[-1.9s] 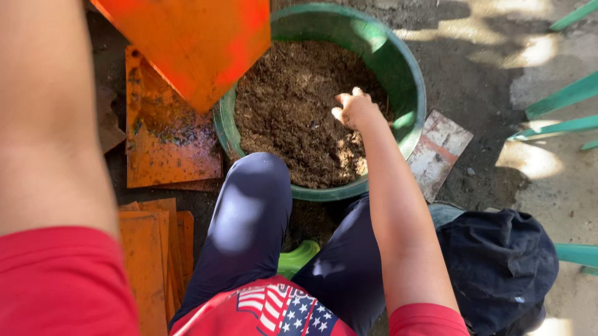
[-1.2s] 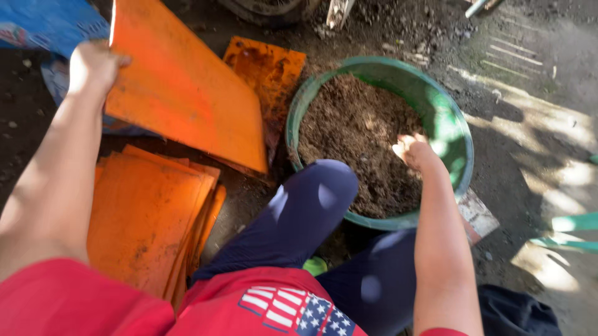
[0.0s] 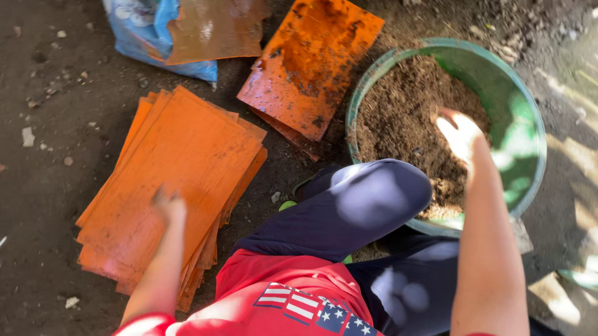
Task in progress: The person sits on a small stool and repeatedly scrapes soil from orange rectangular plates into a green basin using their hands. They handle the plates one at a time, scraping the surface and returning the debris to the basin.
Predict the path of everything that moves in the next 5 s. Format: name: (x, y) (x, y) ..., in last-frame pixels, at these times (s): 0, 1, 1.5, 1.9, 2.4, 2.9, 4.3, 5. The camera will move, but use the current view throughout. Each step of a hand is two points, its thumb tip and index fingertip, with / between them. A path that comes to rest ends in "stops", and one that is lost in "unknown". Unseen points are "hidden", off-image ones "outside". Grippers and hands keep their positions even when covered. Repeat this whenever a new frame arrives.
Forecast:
orange rectangular plate: (173, 187) (192, 166) (192, 166) (192, 166) (192, 166) (192, 166) hidden hidden
wet soiled orange plate: (311, 63) (322, 52) (325, 48) (318, 39) (297, 58) (352, 7) (417, 109) (419, 106)
left hand: (173, 183)/(156, 171) (306, 118)/(303, 131) (306, 113)/(300, 126) (300, 102)/(293, 105) (276, 123)/(271, 118) (308, 98)/(306, 76) (340, 90)/(328, 86) (341, 90)/(333, 83)
right hand: (439, 122)/(443, 112) (349, 86)/(344, 84) (354, 95)/(351, 94) (342, 99)/(340, 104) (317, 96)/(324, 100) (370, 81)/(369, 75) (374, 197)/(402, 198) (372, 196)/(400, 195)

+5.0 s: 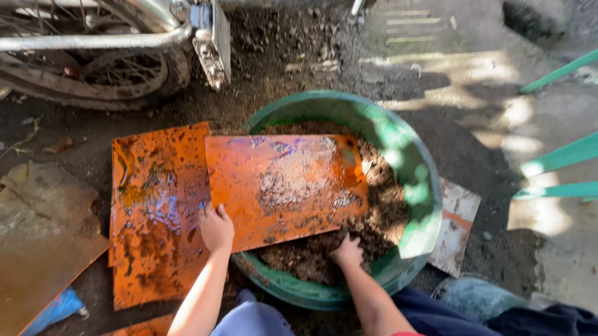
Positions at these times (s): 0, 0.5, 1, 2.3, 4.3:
wet soiled orange plate: (285, 189) (285, 188) (277, 195) (279, 198) (272, 188)
handful of brown soil: (344, 239) (317, 214) (329, 179) (276, 161) hidden
left hand: (220, 204)/(209, 201) (217, 210)/(211, 207) (209, 226)/(201, 212) (213, 226)/(200, 213) (203, 219)/(194, 209)
right hand: (328, 254)/(350, 231) (304, 218)/(314, 201) (323, 178)/(350, 173) (257, 174)/(266, 158) (348, 189)/(355, 177)

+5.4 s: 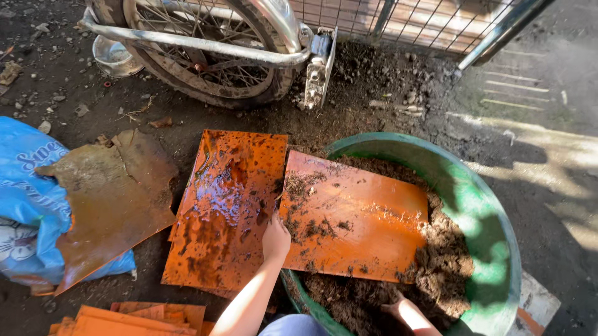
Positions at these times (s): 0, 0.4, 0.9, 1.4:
handful of brown soil: (383, 296) (385, 298) (318, 248) (312, 164)
left hand: (282, 224)/(275, 212) (285, 223)/(278, 212) (278, 220)/(279, 219) (275, 226)/(278, 229)
right hand: (377, 307)/(395, 285) (369, 299)/(384, 271) (296, 270)/(301, 236) (292, 172)/(291, 160)

